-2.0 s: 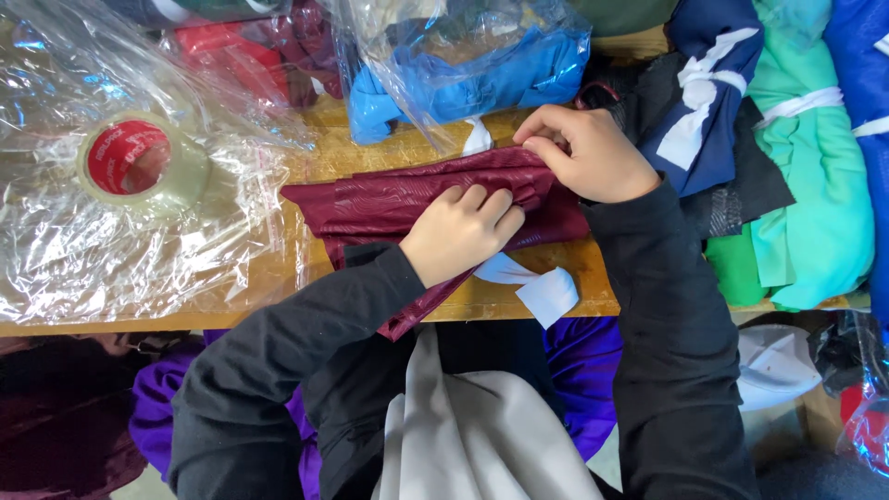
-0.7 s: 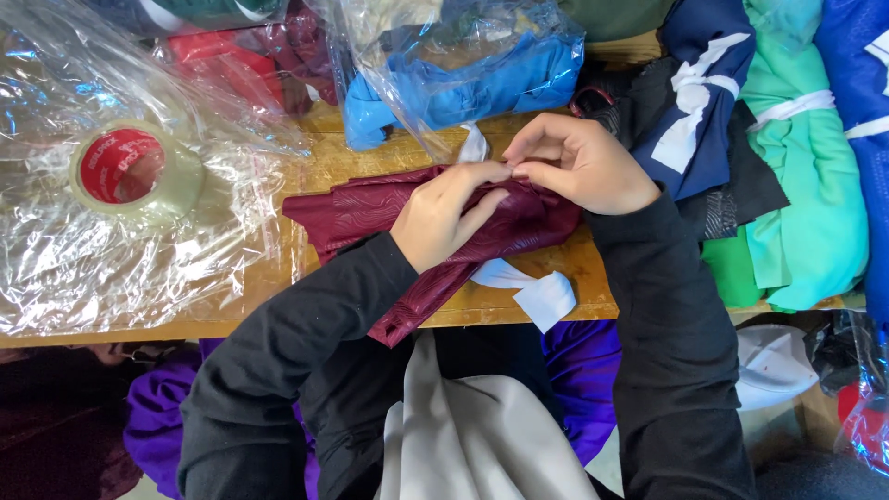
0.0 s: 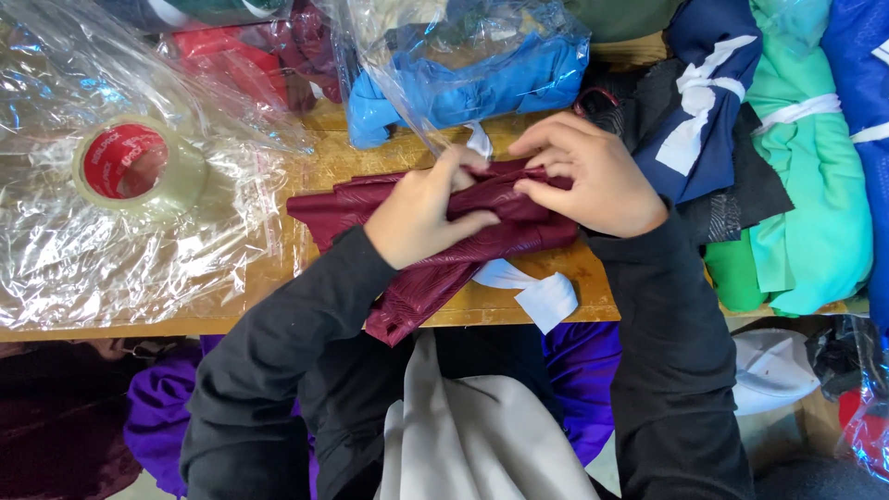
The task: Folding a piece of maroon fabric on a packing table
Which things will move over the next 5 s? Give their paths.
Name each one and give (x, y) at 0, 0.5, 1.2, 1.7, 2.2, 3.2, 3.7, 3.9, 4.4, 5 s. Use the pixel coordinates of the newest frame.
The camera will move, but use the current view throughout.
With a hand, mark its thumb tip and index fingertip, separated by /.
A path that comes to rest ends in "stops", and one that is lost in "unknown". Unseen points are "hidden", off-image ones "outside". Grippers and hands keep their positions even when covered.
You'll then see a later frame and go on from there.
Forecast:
maroon patterned fabric panel: (451, 215) (456, 219) (462, 197) (453, 170) (403, 197) (420, 211) (426, 208) (430, 198) stops
maroon patterned fabric piece: (424, 292) (424, 292) (424, 292) (424, 292) (424, 292) (424, 292) (424, 292) (424, 292) (436, 264) (610, 127)
left hand: (494, 218)/(485, 172) (444, 218)/(446, 205) (396, 179)/(404, 171) (281, 155)/(325, 132) (243, 140)/(227, 134) (323, 218)/(327, 207) (379, 215)/(368, 191) (397, 194)/(389, 177) (400, 189)/(395, 179) (403, 186)/(389, 176)
right hand: (520, 186)/(511, 148) (535, 189)/(524, 183) (573, 142)/(568, 134) (634, 108)/(641, 92) (699, 116)/(698, 103) (536, 180)/(531, 172) (508, 160)/(503, 148) (507, 151)/(505, 138) (464, 260)/(448, 257) (695, 129)/(698, 102)

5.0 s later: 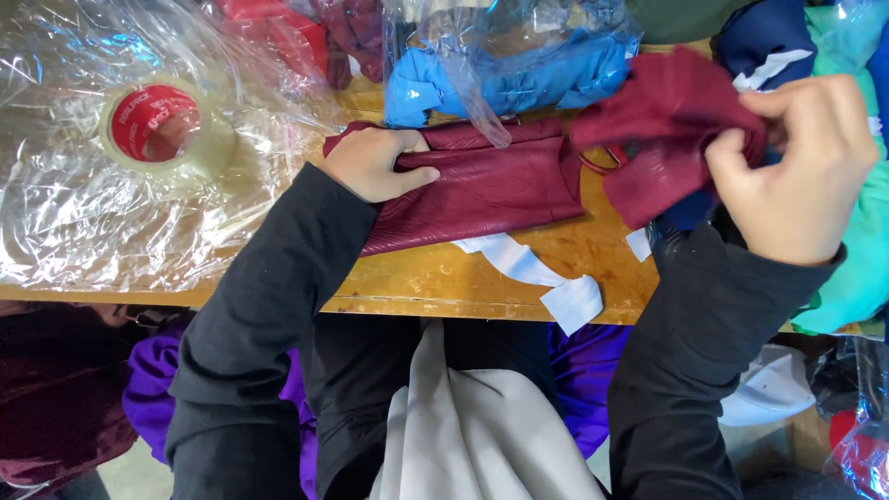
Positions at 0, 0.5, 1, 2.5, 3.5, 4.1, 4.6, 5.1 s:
maroon patterned fabric panel: (456, 187) (461, 185) (465, 184) (469, 182) (487, 175) (477, 186) stops
maroon patterned fabric piece: (674, 128) (780, 105) hidden (769, 148) stops
left hand: (435, 172)/(419, 160) (437, 166)/(422, 163) (434, 168)/(428, 159) (441, 170)/(437, 173) (426, 145)/(426, 169) (450, 171)/(435, 169) (437, 161)/(428, 164) (438, 146)/(440, 172)
right hand: (748, 138)/(757, 110) (888, 52)/outside unknown

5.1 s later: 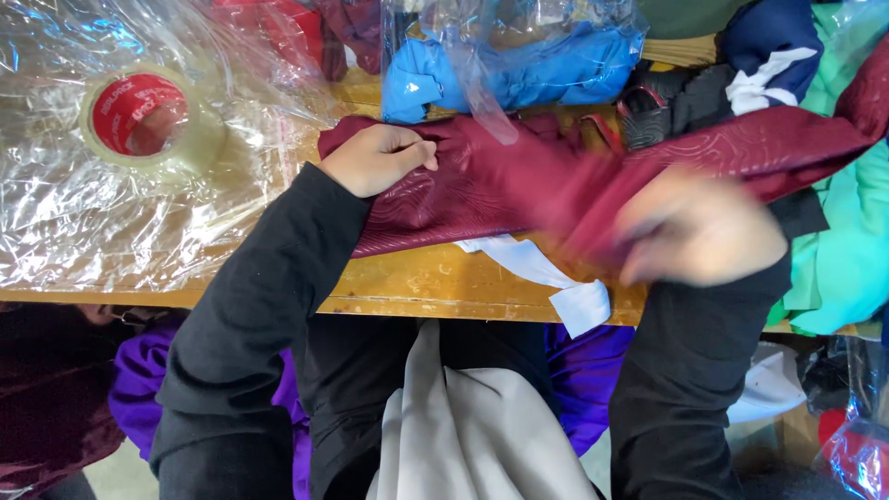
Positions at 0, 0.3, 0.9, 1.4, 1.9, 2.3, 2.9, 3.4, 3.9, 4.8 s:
maroon patterned fabric panel: (479, 185) (485, 214) (470, 207) (478, 206) (487, 208) (490, 215) (490, 217) (473, 225) (461, 220) (455, 220)
left hand: (433, 143)/(435, 170) (436, 146)/(439, 169) (425, 156)/(434, 143) (440, 175)/(440, 146) (441, 192)/(449, 169) (469, 222)/(453, 198) (489, 237)/(461, 210) (450, 189)/(427, 197) (416, 180)/(398, 186) (407, 165)/(404, 147)
right hand: (667, 226)/(643, 209) (585, 256)/(549, 246) (589, 280)/(572, 287) (548, 191)/(549, 182) (527, 171)/(534, 168) (535, 152)/(541, 132) (539, 150)/(540, 141) (542, 142)/(541, 136) (539, 145)/(542, 134) (532, 150)/(535, 138)

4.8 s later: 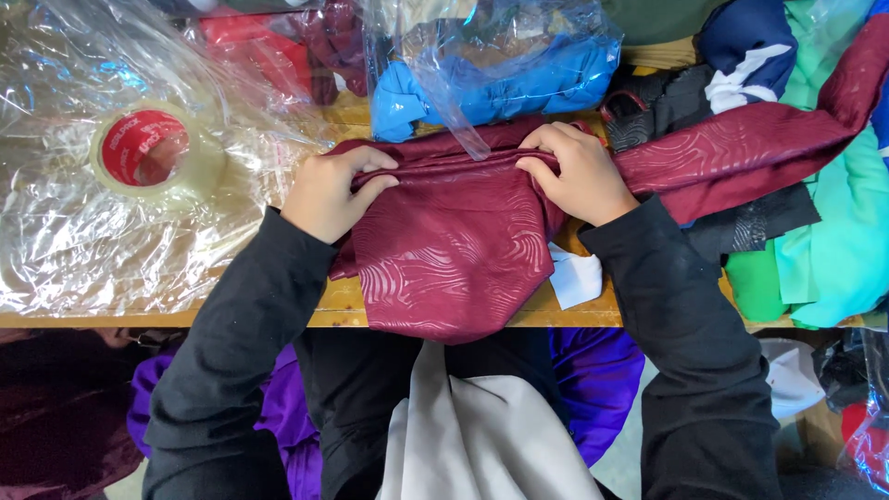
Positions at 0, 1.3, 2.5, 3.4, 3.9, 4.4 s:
maroon patterned fabric panel: (447, 229) (443, 229) (471, 179) (461, 268) (453, 232) (457, 233)
left hand: (398, 179)/(395, 163) (375, 181)/(366, 167) (317, 233)/(296, 222) (314, 161)/(309, 155) (364, 144)/(350, 133) (386, 138)/(375, 134)
right hand: (519, 159)/(521, 146) (558, 144)/(546, 133) (693, 163)/(692, 173) (610, 154)/(607, 139) (542, 131)/(549, 125) (547, 132)/(550, 123)

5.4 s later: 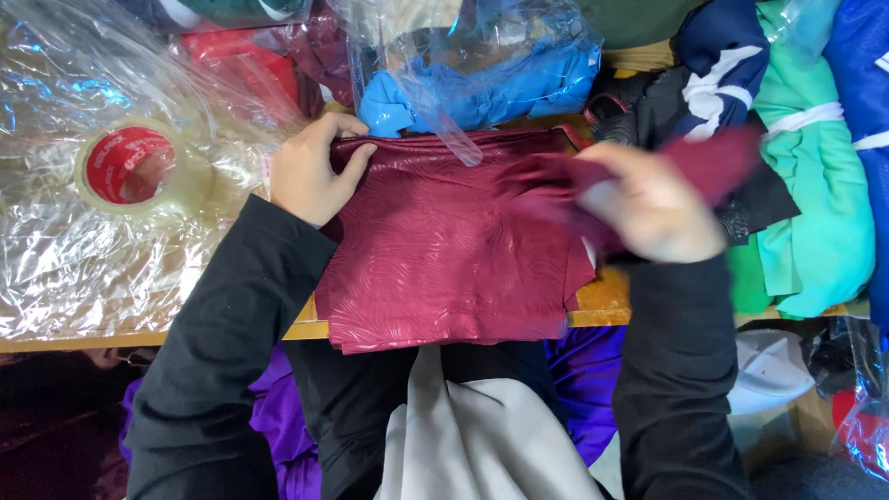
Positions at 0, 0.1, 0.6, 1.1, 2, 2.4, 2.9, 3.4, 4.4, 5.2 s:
maroon patterned fabric panel: (444, 239) (437, 240) (435, 213) (433, 220) (359, 279) (363, 278) (362, 279) (361, 305) stops
maroon patterned fabric piece: (632, 181) (522, 228) (486, 255) (480, 265) (473, 248) (484, 244) (490, 236) (494, 242) (478, 246) (481, 244)
left hand: (369, 145)/(361, 131) (371, 148)/(365, 131) (370, 151)/(366, 133) (370, 150)/(369, 134) (369, 152)/(367, 138) (370, 153)/(367, 138) (356, 144)/(353, 120) (418, 178)/(412, 174) (388, 213)/(384, 195) (390, 201)/(388, 188)
right hand: (579, 191)/(566, 166) (511, 207)/(505, 168) (492, 271)/(489, 260) (500, 293)/(499, 264) (517, 180)/(511, 180) (534, 169)/(538, 151) (558, 139)/(555, 139) (554, 168)/(566, 122) (555, 175)/(550, 167) (564, 156)/(557, 154)

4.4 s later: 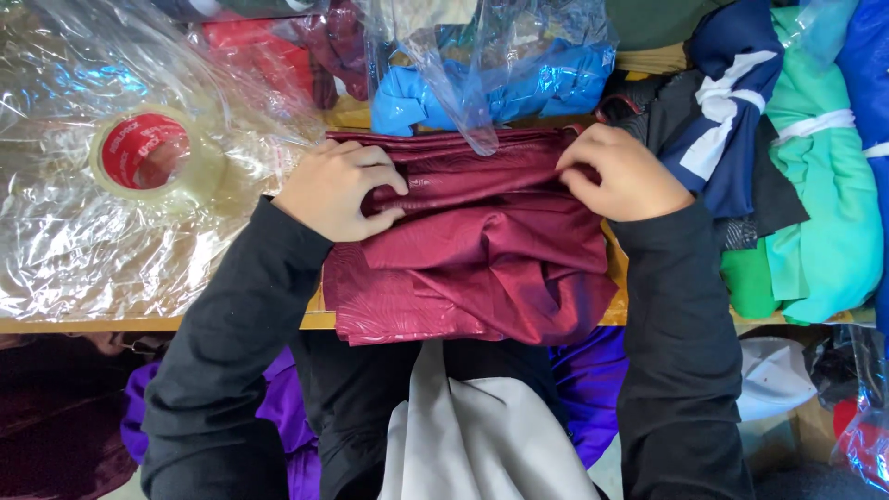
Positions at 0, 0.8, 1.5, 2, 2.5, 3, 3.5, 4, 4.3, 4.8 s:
left hand: (397, 207)/(394, 189) (399, 195)/(397, 182) (353, 120)/(362, 120) (411, 193)/(402, 178) (416, 194)/(411, 170) (412, 166)/(405, 166) (403, 193)/(401, 206) (381, 233)/(349, 212) (374, 212)/(358, 212) (340, 169)/(360, 154)
right hand: (564, 174)/(559, 166) (573, 154)/(566, 153) (563, 168)/(565, 141) (547, 183)/(546, 179) (535, 193)/(538, 189) (529, 194)/(542, 196) (595, 199)/(586, 209) (588, 210)/(598, 181) (585, 198)/(583, 171) (614, 149)/(630, 125)

